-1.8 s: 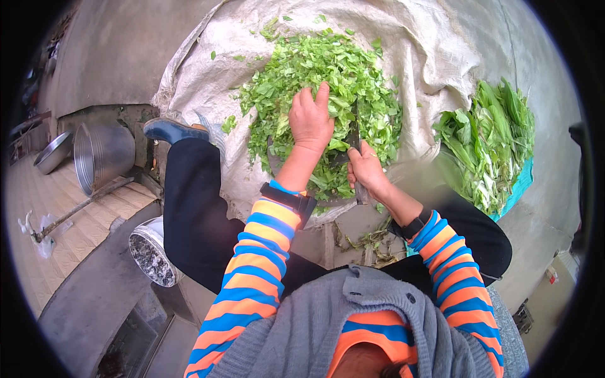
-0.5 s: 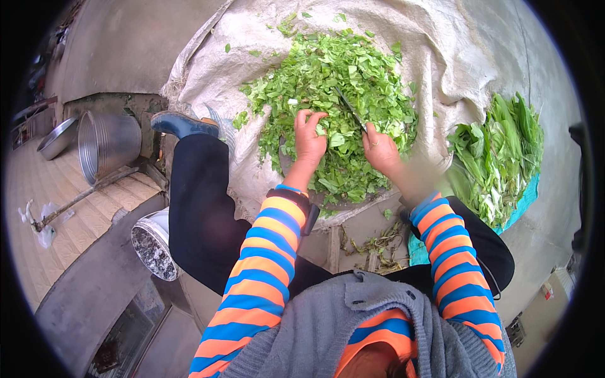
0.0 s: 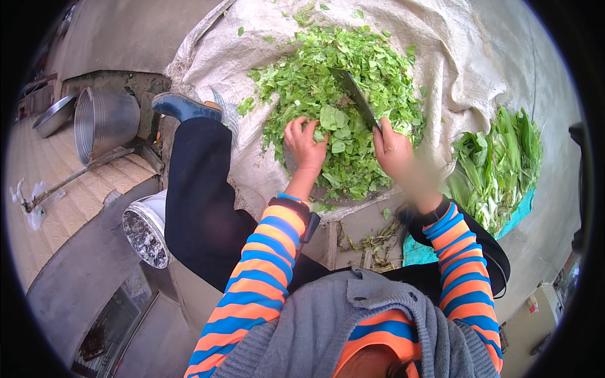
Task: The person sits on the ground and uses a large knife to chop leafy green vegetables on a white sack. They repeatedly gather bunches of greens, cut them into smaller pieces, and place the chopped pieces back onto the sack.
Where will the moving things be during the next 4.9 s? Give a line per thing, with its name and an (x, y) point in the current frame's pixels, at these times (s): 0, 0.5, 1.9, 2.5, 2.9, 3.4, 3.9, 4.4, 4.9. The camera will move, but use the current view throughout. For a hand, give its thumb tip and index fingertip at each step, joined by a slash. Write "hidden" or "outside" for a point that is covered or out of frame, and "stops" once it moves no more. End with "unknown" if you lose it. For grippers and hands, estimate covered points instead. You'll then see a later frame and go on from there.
large metal cleaver: (361, 102) (341, 104) (460, 165) (445, 147) (385, 88) (395, 119) (381, 110) (373, 103) (362, 96)
left hand: (321, 135)/(315, 122) (329, 152)/(319, 137) (345, 119)/(343, 96) (345, 81)/(314, 46) (347, 98)/(332, 71) (355, 115)/(367, 94) (351, 118)/(360, 104) (337, 123)/(341, 110) (333, 126)/(336, 116)
right hand: (375, 132)/(380, 128) (365, 144)/(370, 138) (479, 178)/(478, 205) (452, 160)/(448, 161) (397, 114)/(398, 109) (396, 131)/(396, 135) (385, 130)/(390, 126) (383, 129)/(388, 126) (374, 129)/(378, 127)

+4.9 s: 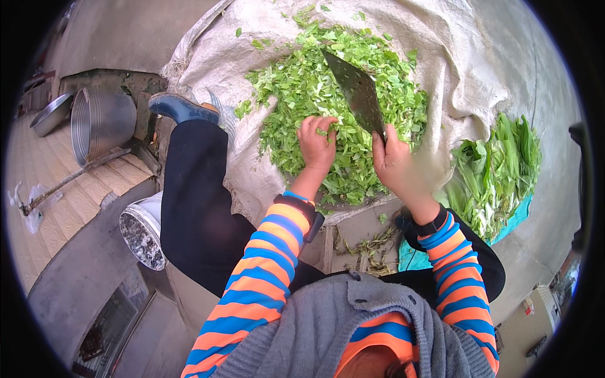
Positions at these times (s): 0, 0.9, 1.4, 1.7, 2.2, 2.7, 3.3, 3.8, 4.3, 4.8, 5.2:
large metal cleaver: (362, 102) (361, 110) (385, 101) (390, 112) (416, 115) (362, 113) (386, 106) (369, 95) (370, 79) (371, 84) (408, 97)
left hand: (331, 131)/(335, 121) (334, 165)/(328, 150) (338, 182)/(336, 155) (338, 205)/(322, 197) (337, 194)/(333, 181) (341, 204)/(339, 189) (333, 200)/(334, 192) (321, 204)/(334, 194) (330, 210)/(331, 198) stops
right hand: (373, 136)/(377, 134) (377, 132)/(383, 129) (396, 127)/(402, 127) (398, 133)/(402, 131) (419, 132)/(422, 130) (368, 139)/(372, 137) (392, 134)/(397, 134) (380, 135)/(385, 134) (377, 98)/(382, 96) (381, 103)/(389, 104) (412, 114)/(416, 118)

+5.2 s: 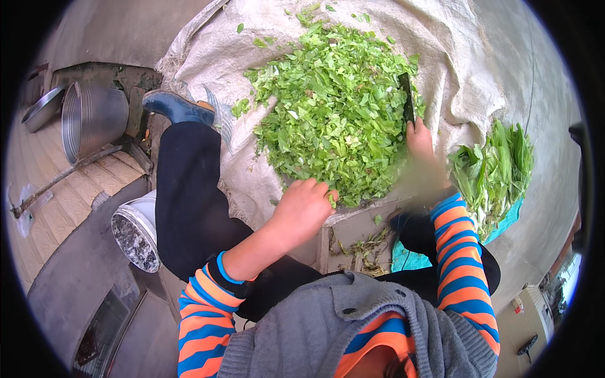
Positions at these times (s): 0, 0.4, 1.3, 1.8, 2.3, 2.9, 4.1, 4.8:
large metal cleaver: (407, 102) (399, 102) (336, 188) (366, 112) (307, 107) (309, 120) (383, 99) (397, 187)
left hand: (329, 213)/(332, 199) (329, 211)/(332, 197) (285, 166)/(280, 148) (285, 174)/(278, 154) (294, 202)/(286, 188) (303, 212)/(298, 195) (306, 214)/(306, 193) unknown
right hand: (411, 119)/(415, 122) (405, 121)/(410, 122) (362, 199)/(359, 193) (381, 139)/(386, 136) (334, 130)/(337, 126) (325, 136)/(332, 132) (386, 121)/(392, 122) (386, 183)/(383, 188)

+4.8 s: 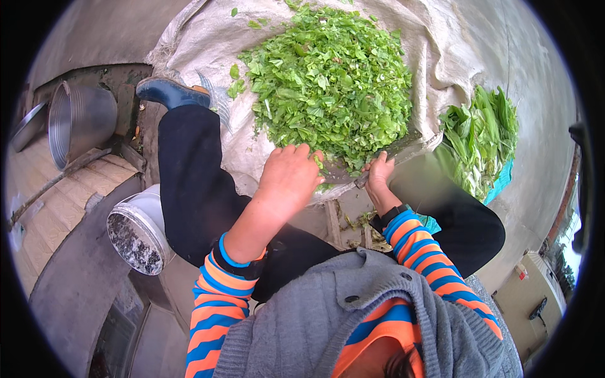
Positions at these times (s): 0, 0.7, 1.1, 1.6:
large metal cleaver: (394, 154) (358, 74) (364, 87) (376, 61)
right hand: (383, 151)/(381, 157) (369, 97)/(373, 100) (373, 110)/(378, 109) (382, 92)/(388, 92)

